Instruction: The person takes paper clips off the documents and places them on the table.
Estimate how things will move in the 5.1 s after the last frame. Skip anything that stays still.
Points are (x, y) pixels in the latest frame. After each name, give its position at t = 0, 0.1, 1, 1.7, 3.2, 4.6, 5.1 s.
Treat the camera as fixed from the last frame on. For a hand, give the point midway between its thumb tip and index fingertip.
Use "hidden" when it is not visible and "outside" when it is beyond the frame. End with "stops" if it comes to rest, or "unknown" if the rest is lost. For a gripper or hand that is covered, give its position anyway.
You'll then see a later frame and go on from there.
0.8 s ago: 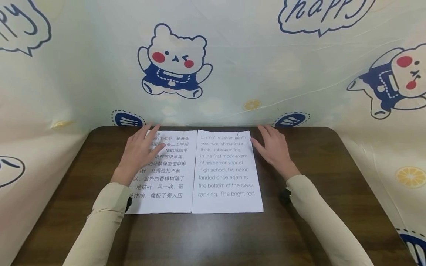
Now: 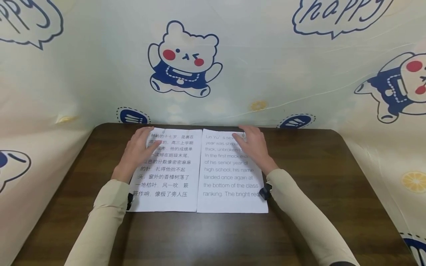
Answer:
left hand: (149, 134) (148, 134) (146, 131) (144, 134) (136, 128) stops
right hand: (230, 130) (226, 129) (195, 128) (187, 132) (187, 126) (174, 131) (176, 130)

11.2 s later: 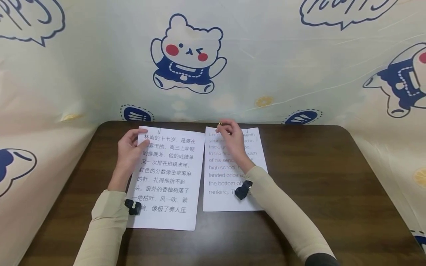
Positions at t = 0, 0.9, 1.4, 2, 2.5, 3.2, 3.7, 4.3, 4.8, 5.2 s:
yellow paper clip: (219, 124) (246, 128) (259, 130) (271, 134) (271, 137) stops
right hand: (214, 124) (239, 128) (253, 131) (265, 134) (266, 135) (266, 131) (248, 123) (222, 120) (204, 117) (189, 118)

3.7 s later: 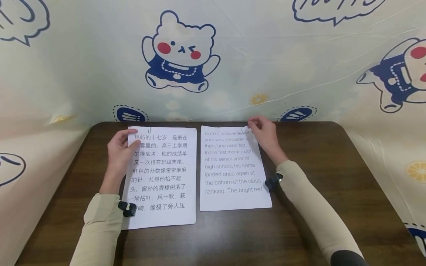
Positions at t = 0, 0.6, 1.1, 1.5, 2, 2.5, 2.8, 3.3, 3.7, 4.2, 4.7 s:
right hand: (243, 121) (217, 119) (198, 116) (183, 117) (167, 115) (155, 119) (145, 123) (136, 129) (137, 131) (139, 130) (141, 129)

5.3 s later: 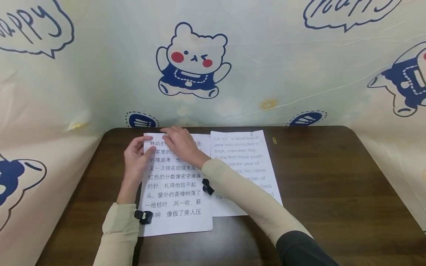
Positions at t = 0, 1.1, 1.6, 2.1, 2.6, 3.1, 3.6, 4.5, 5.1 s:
green paper clip: (165, 133) (168, 126) (185, 123) (197, 122) (216, 122) (233, 125) (250, 127) (280, 135) (280, 137)
right hand: (155, 133) (158, 123) (176, 120) (189, 120) (209, 121) (225, 125) (244, 126) (276, 134) (275, 136)

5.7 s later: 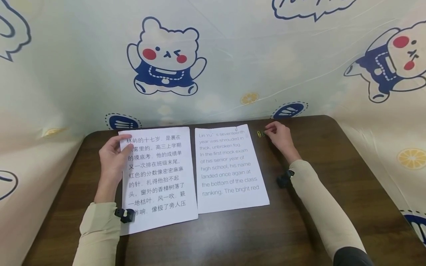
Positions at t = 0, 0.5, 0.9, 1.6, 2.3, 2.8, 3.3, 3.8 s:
left hand: (123, 139) (127, 138) (130, 134) (133, 133) (133, 133) (130, 127) (141, 125) (159, 124)

